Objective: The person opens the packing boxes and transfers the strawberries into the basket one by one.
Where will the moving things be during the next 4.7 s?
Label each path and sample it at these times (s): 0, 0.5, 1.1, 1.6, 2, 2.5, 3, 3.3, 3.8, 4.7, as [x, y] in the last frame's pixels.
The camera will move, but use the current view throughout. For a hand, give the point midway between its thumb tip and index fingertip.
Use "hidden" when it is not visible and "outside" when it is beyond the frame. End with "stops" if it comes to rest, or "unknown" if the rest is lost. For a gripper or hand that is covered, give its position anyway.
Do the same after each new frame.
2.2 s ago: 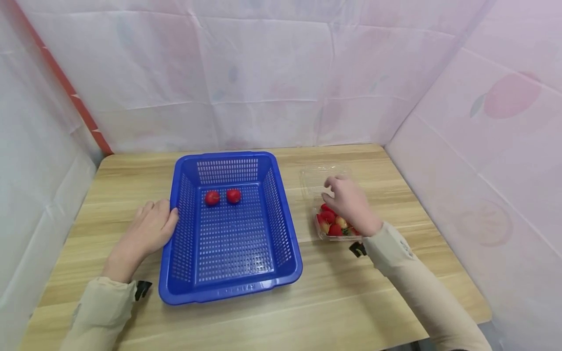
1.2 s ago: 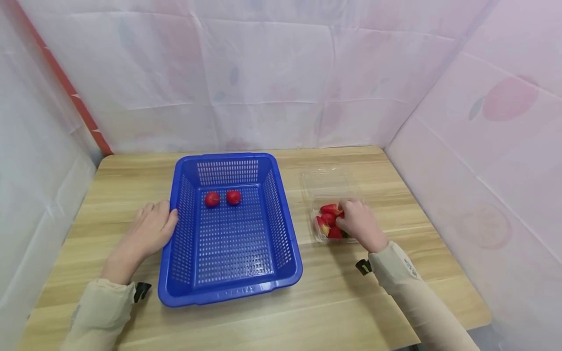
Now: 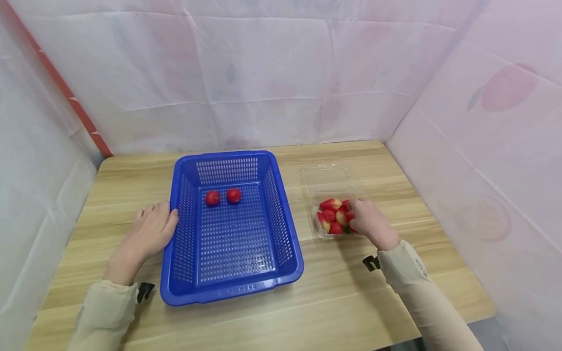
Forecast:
red strawberry with pale top: [350, 218] [350, 218] [350, 218] [350, 219] [349, 219] [344, 210] [338, 199] [332, 193] [311, 181] [265, 175]
right hand: [365, 219] [358, 218] [358, 221] [359, 224] [362, 224] [360, 217] [353, 208] [345, 201] [323, 190] [276, 183]

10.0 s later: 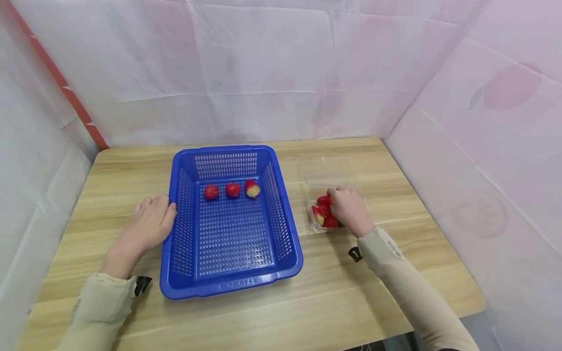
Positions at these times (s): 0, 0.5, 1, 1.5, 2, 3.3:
red strawberry with yellow top: [325, 200] [326, 201] [334, 196] [330, 190] [315, 182] [254, 182]
right hand: [344, 200] [345, 201] [348, 199] [343, 192] [325, 185] [263, 185]

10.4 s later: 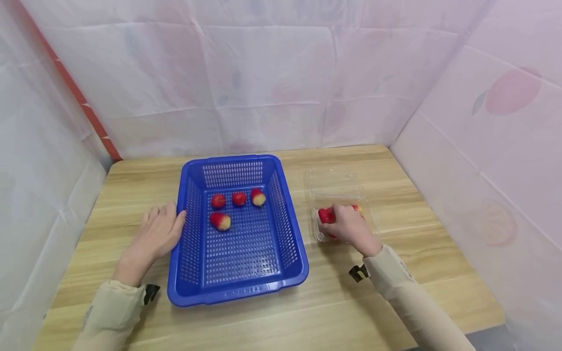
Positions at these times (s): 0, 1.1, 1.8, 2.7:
long red strawberry with yellow top: [325, 216] [330, 208] [320, 197] [271, 190]
right hand: [336, 223] [341, 217] [332, 203] [280, 193]

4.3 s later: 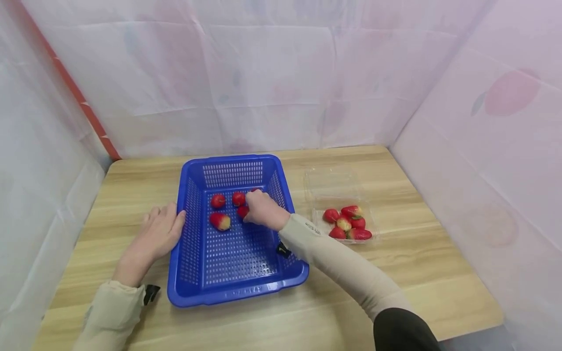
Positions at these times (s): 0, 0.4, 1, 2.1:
right hand: [252, 217] [248, 221] [245, 225] [256, 219]

